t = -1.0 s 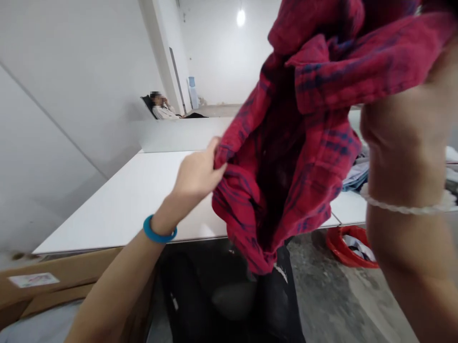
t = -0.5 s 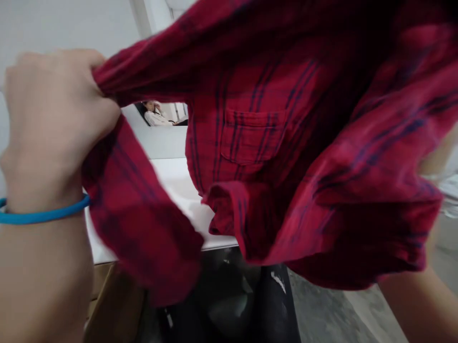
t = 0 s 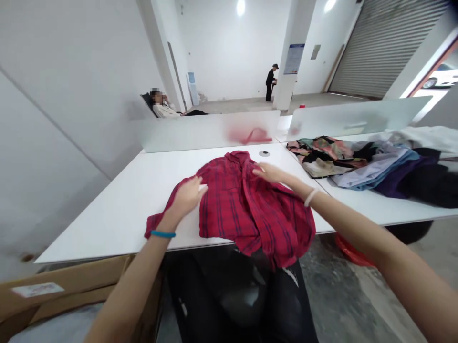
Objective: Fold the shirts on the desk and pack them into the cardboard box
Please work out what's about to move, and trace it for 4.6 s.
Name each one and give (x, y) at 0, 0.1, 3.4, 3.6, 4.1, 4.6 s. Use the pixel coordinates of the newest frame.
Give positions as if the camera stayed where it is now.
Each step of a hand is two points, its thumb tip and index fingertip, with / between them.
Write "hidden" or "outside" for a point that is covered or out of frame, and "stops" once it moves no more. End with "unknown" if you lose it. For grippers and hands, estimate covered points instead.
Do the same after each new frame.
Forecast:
red plaid shirt: (243, 205) (239, 199) (242, 201) (242, 203) (244, 200) (231, 206)
left hand: (202, 185)/(201, 176) (215, 200)/(217, 194) unknown

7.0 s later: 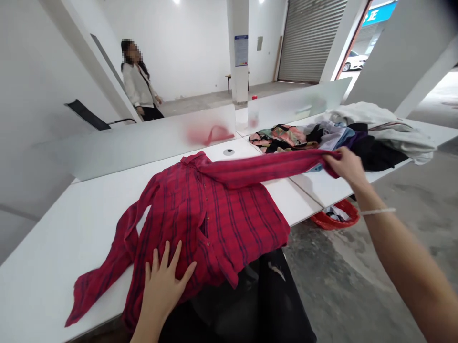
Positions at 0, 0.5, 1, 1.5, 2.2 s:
left hand: (189, 265)/(183, 244) (219, 249)/(211, 228) (217, 250)/(212, 230) (217, 252)/(211, 230) (211, 252)/(216, 232)
right hand: (330, 154)/(339, 154) (269, 193)/(264, 188) (221, 193)/(218, 194) (192, 169)/(195, 165) (201, 152)/(202, 153)

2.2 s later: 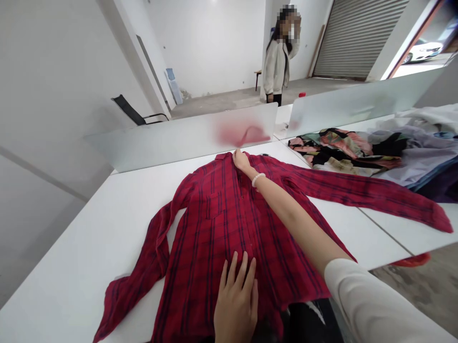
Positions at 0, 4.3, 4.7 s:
red plaid shirt: (233, 233) (262, 263) (290, 339)
left hand: (250, 282)/(257, 259) (205, 224)/(206, 215) (201, 225)/(205, 220)
right hand: (235, 153)/(235, 154) (371, 164)/(359, 158) unknown

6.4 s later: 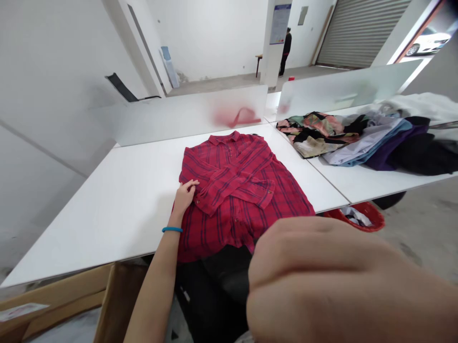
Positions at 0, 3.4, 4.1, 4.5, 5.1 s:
red plaid shirt: (235, 195) (237, 210) (231, 230) (222, 173) (225, 173)
left hand: (194, 186)/(199, 183) (170, 273)/(176, 276) unknown
right hand: (267, 317)/outside (312, 249)/(315, 256) (341, 218)/(344, 221) (262, 145)/(256, 138) (260, 183)/(256, 173)

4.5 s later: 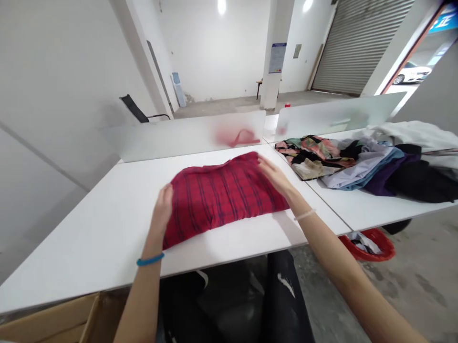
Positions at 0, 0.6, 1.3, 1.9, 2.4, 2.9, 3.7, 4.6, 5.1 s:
red plaid shirt: (220, 195) (223, 195) (226, 204) (227, 208) (238, 219) (210, 216) (206, 222) (177, 259) hidden
right hand: (260, 168)/(254, 160) (259, 204)/(255, 194) (268, 221)/(268, 204) (308, 240)/(296, 250) (299, 234)/(297, 229) (208, 218)/(208, 204) (244, 237)/(242, 227) unknown

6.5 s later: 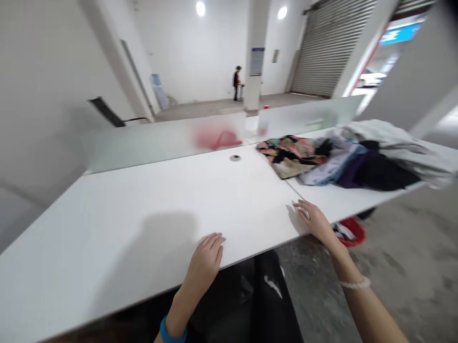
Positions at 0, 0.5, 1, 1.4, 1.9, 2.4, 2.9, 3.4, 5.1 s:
black floral shirt: (290, 155) (290, 155) (290, 152) (241, 166) (211, 225) (192, 228) (202, 233) (207, 207) (187, 226)
left hand: (221, 246)/(227, 240) (289, 181)/(289, 179) (288, 164)/(283, 159) (215, 136)/(210, 133) (200, 242)/(200, 231) (83, 272)/(69, 266) (189, 249)/(191, 235) (189, 209)/(191, 202) (110, 270)/(104, 258)
right hand: (297, 210)/(291, 206) (305, 198)/(302, 191) (305, 198)/(302, 190) (306, 199)/(303, 191) (307, 199)/(305, 193) (237, 233)/(230, 221) (246, 215)/(230, 205) (220, 195)/(220, 186) (185, 261)/(181, 260)

